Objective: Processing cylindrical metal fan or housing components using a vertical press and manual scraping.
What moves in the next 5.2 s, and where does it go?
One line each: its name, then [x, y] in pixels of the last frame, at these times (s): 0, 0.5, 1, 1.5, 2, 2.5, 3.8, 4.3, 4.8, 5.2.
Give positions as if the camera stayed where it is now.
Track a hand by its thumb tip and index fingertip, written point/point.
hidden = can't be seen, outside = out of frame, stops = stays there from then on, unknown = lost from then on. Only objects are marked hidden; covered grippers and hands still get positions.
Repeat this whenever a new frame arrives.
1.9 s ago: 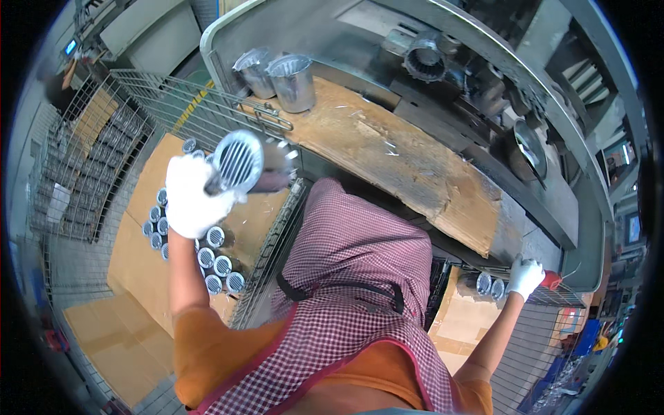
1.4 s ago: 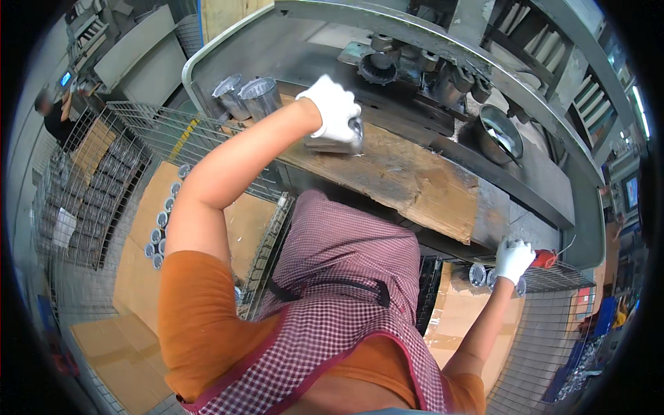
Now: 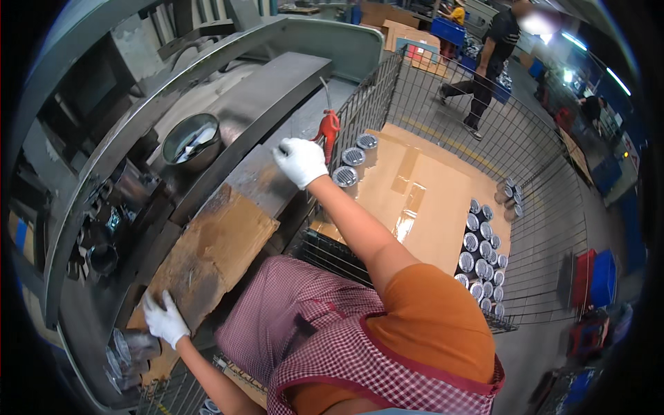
cylindrical metal housing: [138, 344] [138, 344] [138, 344] [138, 344] [138, 344] [138, 344] [86, 276] [93, 274] [90, 280] [90, 280]
cylindrical metal housing: [100, 256] [100, 256] [100, 256] [100, 256] [91, 271] [109, 227] stops
cylindrical metal housing: [129, 187] [129, 187] [129, 187] [125, 189] [170, 267] [179, 271] [179, 271] [179, 271] [179, 271] [206, 241]
red air blow gun: [328, 129] [328, 129] [328, 129] [328, 129] [328, 129] [328, 129] [328, 129] [328, 129] [336, 124] [284, 224]
left hand: [162, 293]/[146, 291] [164, 294]/[146, 293] [172, 295]/[165, 297] [175, 290]/[166, 292] [107, 252]/[103, 267] [110, 230]/[104, 230] [75, 288]/[79, 282] [103, 255]/[104, 268] [175, 269]/[137, 275] [223, 253]/[208, 215]
right hand: [275, 150]/[285, 154] [275, 149]/[286, 153] [271, 147]/[274, 140] [118, 197]/[119, 182] [169, 274]/[171, 266] [140, 241]/[146, 219] [263, 139]/[272, 132] [283, 136]/[292, 134] [326, 120]/[338, 107] [283, 240]/[284, 218]

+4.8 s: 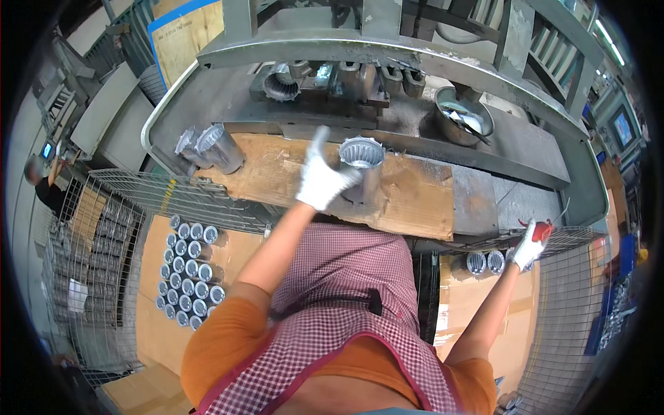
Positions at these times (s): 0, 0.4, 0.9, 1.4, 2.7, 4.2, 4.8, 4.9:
cylindrical metal housing: [360, 169] [401, 181] [387, 178] [385, 182] [338, 163] stops
red air blow gun: [541, 232] [453, 241] [411, 223] [417, 222] [558, 215] [537, 230] stops
thin dark-handled brush: [470, 129] [470, 129] [470, 129] [470, 129] [470, 129] [464, 102] [453, 56] [461, 74]
left hand: [360, 165]/[325, 128] [398, 201]/[423, 170] [390, 196]/[395, 164] [389, 199]/[394, 168] [335, 169]/[312, 135] [315, 162]/[311, 151] [312, 164]/[307, 150] [330, 166]/[317, 142]
right hand: [536, 220]/[548, 222] [435, 246]/[449, 235] [393, 233]/[406, 223] [402, 231]/[421, 228] [548, 205]/[560, 210] [470, 117]/[472, 110] [457, 66]/[460, 66] [470, 84]/[471, 83]

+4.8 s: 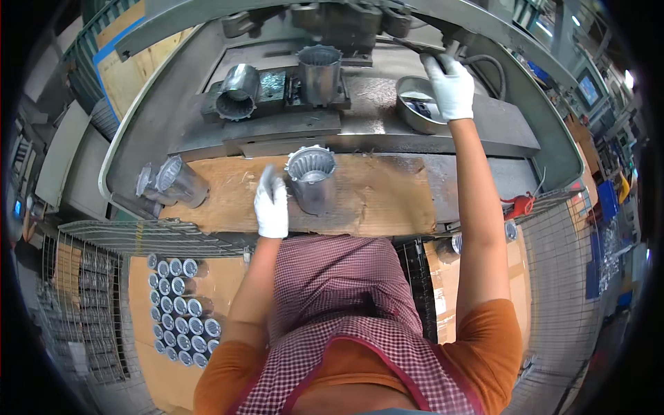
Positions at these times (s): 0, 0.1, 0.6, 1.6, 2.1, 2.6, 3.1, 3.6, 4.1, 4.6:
cylindrical metal housing: [312, 179] [311, 178] [347, 202] [458, 276] [530, 251] [515, 230] [521, 224] [521, 224] hidden hidden
thin dark-handled brush: [417, 48] [427, 65] [439, 114] [439, 114] [439, 114] [439, 114] [439, 114] [439, 114] hidden hidden
left hand: [282, 180]/[274, 166] [302, 180]/[283, 156] [357, 246]/[333, 222] [352, 215]/[337, 177] [336, 231]/[340, 195] [331, 241]/[333, 199] [340, 241]/[340, 203] [347, 216]/[335, 195] [255, 253]/[253, 253] [242, 337]/[245, 343]
right hand: [423, 58]/[425, 57] [437, 74]/[437, 73] [457, 128]/[477, 114] [488, 276]/[475, 258] [522, 248]/[543, 243] [512, 229]/[522, 227] [540, 213]/[546, 211] [482, 180]/[486, 185] [489, 170]/[495, 169] [484, 195]/[499, 200]

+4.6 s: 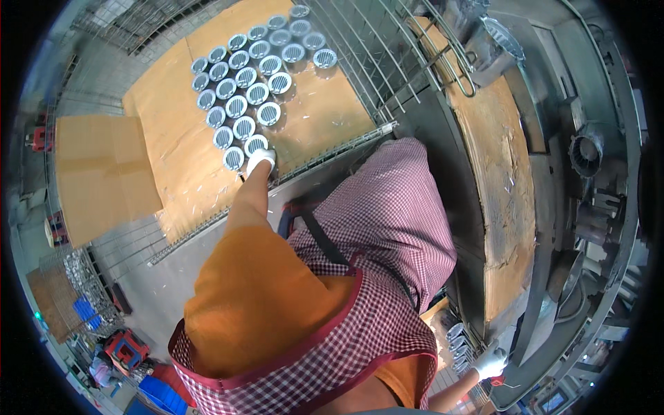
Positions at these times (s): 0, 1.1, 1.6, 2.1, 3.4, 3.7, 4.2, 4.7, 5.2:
cylindrical metal housing: [270, 114] [341, 114] [520, 151] [521, 179] [513, 107] stops
left hand: [272, 150]/[264, 155] [333, 119]/[312, 115] [522, 154]/[524, 126] [531, 186]/[521, 158] [518, 185]/[530, 161] [501, 181]/[509, 163] [515, 181]/[522, 162] [521, 182]/[531, 161] [520, 182]/[533, 161]
right hand: [500, 340]/[495, 352] [494, 343]/[491, 352] [509, 335]/[502, 341] [512, 334]/[503, 339] [516, 338]/[515, 342] stops

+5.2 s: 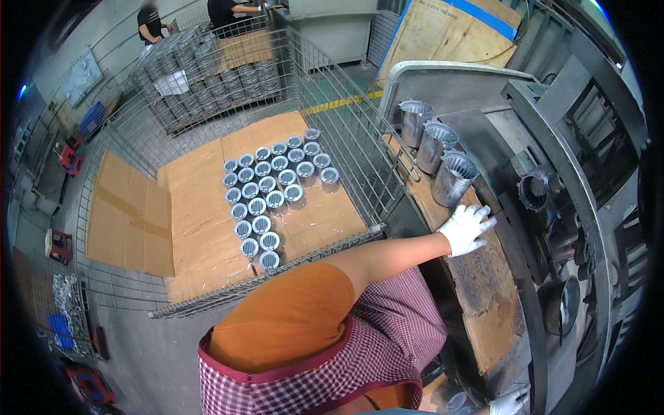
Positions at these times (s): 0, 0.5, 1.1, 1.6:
left hand: [485, 240]/[493, 219] [492, 237]/[489, 225] [473, 242]/[469, 232] [474, 240]/[470, 231]

